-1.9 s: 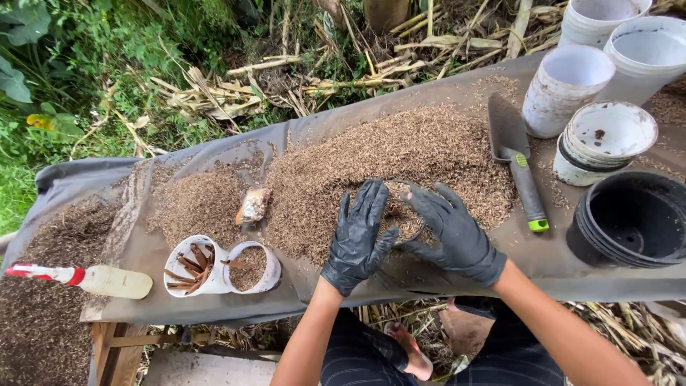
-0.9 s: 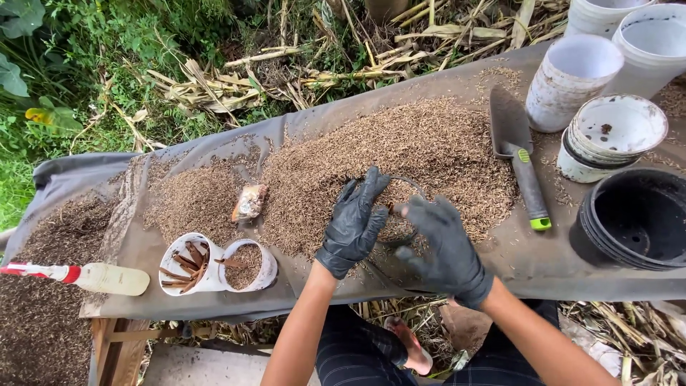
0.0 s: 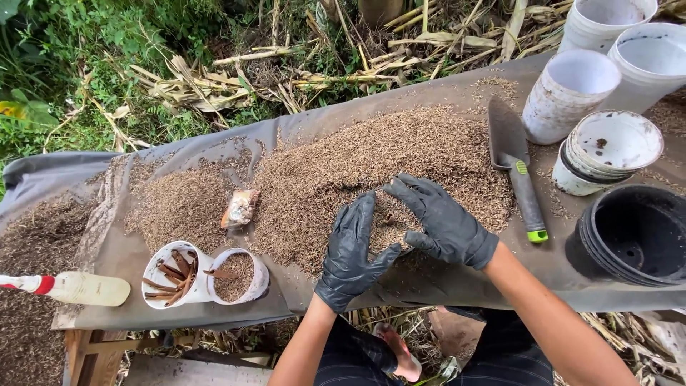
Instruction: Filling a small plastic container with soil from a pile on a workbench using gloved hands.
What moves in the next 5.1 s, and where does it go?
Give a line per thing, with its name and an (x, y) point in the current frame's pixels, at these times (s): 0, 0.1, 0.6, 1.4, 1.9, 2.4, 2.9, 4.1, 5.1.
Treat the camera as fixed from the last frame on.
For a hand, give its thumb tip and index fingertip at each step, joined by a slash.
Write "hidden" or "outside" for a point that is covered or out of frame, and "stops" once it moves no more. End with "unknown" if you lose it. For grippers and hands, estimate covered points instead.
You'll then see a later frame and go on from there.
left hand: (400, 248)/(375, 197) (405, 251)/(375, 198) (402, 256)/(397, 226) (400, 253)/(388, 225) (401, 257)/(385, 218) (394, 260)/(376, 218) (387, 257)/(382, 240) (398, 260)/(383, 216) (405, 254)/(388, 196)
right hand: (404, 238)/(389, 179) (407, 236)/(393, 177) (404, 237)/(390, 180) (390, 254)/(377, 193) (394, 257)/(398, 215) (427, 260)/(433, 227) (426, 260)/(437, 228) (426, 255)/(432, 232) (431, 250)/(433, 246)

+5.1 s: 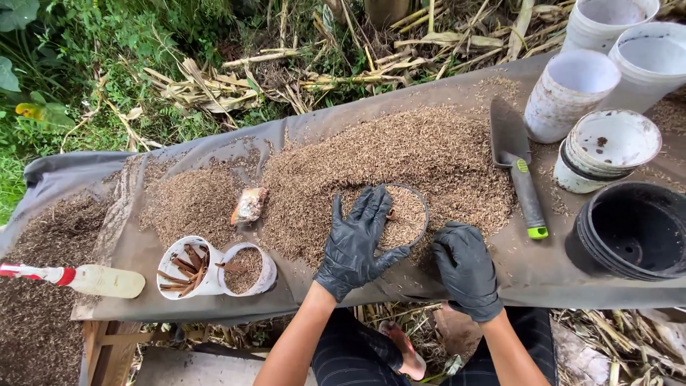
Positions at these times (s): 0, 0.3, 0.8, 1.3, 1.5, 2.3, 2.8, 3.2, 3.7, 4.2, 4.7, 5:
left hand: (409, 249)/(393, 192) (409, 246)/(393, 197) (403, 251)/(384, 198) (408, 249)/(382, 187) (409, 247)/(396, 187) (420, 240)/(396, 178) (417, 238)/(395, 183) (411, 231)/(391, 177) (413, 237)/(393, 181) (408, 243)/(389, 185) (406, 243)/(385, 183) (408, 238)/(391, 188)
right hand: (435, 245)/(436, 242) (432, 245)/(436, 242) (434, 243)/(437, 241) (431, 245)/(435, 242) (433, 244)/(436, 241) (436, 234)/(440, 225) (393, 262)/(393, 195) (398, 247)/(400, 191) (399, 257)/(400, 205) (395, 254)/(392, 199) (406, 226)/(399, 187) (400, 256)/(396, 207)

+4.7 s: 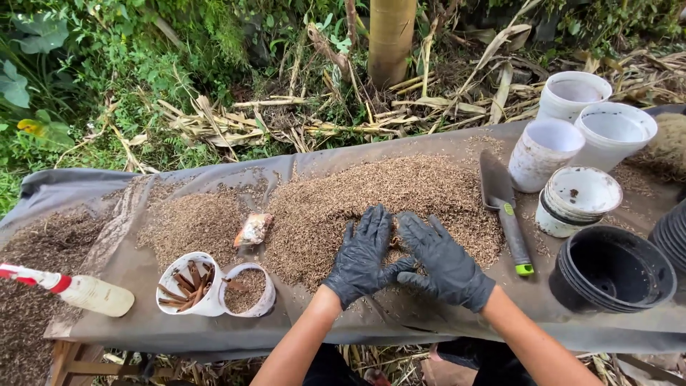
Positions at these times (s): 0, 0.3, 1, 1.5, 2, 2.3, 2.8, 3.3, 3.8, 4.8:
left hand: (406, 273)/(389, 217) (409, 267)/(394, 221) (401, 253)/(391, 219) (401, 252)/(393, 218) (406, 257)/(394, 220) (405, 263)/(394, 223) (406, 260)/(395, 221) (404, 260)/(395, 220) (410, 264)/(392, 230) (399, 275)/(400, 252)
right hand: (404, 260)/(400, 221) (398, 287)/(396, 240) (416, 264)/(400, 237) (420, 268)/(403, 256) (399, 269)/(392, 229) (397, 274)/(399, 235) (403, 278)/(402, 238) (403, 283)/(402, 241) (416, 270)/(399, 234) (416, 266)/(400, 239)

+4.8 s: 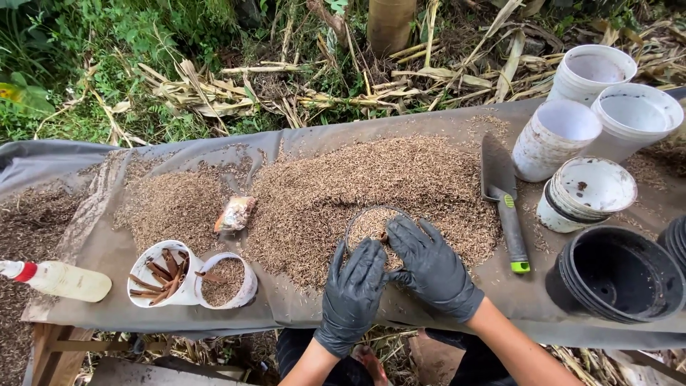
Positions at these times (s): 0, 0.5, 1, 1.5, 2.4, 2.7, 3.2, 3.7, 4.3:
left hand: (383, 272)/(384, 249) (374, 274)/(392, 257) (375, 274)/(391, 258) (384, 274)/(372, 249) (401, 266)/(382, 215) (391, 250)/(378, 210) (397, 269)/(383, 218) (398, 273)/(377, 216) (399, 267)/(376, 217)
right hand: (403, 260)/(386, 232) (403, 255)/(388, 231) (391, 266)/(388, 232) (401, 260)/(387, 231) (391, 248)/(387, 218) (390, 272)/(391, 225) (384, 285)/(380, 222) (381, 278)/(379, 220) (376, 281)/(374, 221)

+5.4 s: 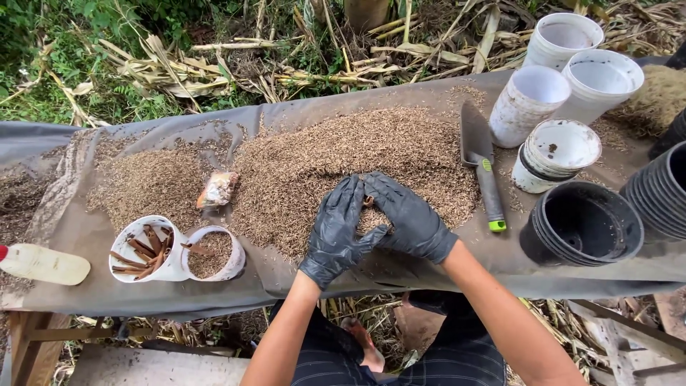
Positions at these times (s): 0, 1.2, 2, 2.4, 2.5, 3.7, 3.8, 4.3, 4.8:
left hand: (384, 233)/(364, 182) (386, 227)/(367, 186) (387, 227)/(372, 184) (384, 227)/(373, 190) (384, 226)/(369, 185) (381, 237)/(377, 215) (382, 258)/(380, 227) (374, 235)/(381, 221) (374, 245)/(374, 226)
right hand: (364, 239)/(366, 193) (371, 249)/(367, 184) (370, 240)/(369, 187) (370, 242)/(369, 189) (370, 248)/(368, 187) (379, 240)/(373, 214) (381, 242)/(373, 224) (386, 242)/(375, 225) (400, 229)/(404, 209)

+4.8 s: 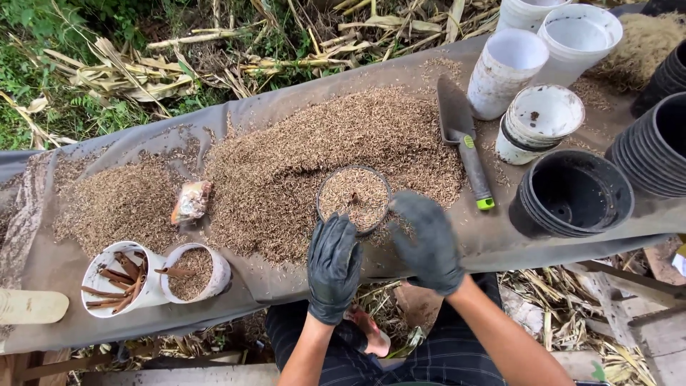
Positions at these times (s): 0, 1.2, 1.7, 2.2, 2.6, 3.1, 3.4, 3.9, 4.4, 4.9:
left hand: (360, 241)/(356, 222) (382, 213)/(323, 176) (387, 241)/(354, 205) (366, 237)/(370, 216) (358, 242)/(332, 206) (375, 243)/(337, 170) (384, 225)/(339, 169) (381, 225)/(340, 175) (381, 237)/(342, 178) (375, 232)/(345, 174)
right hand: (385, 220)/(386, 199) (348, 207)/(344, 202) (378, 196)/(372, 191) (345, 169)/(340, 169) (371, 172)/(366, 170) (377, 206)/(362, 166) (374, 216)/(355, 185) (373, 215)/(358, 182) (367, 212)/(351, 172) (365, 229)/(348, 177)

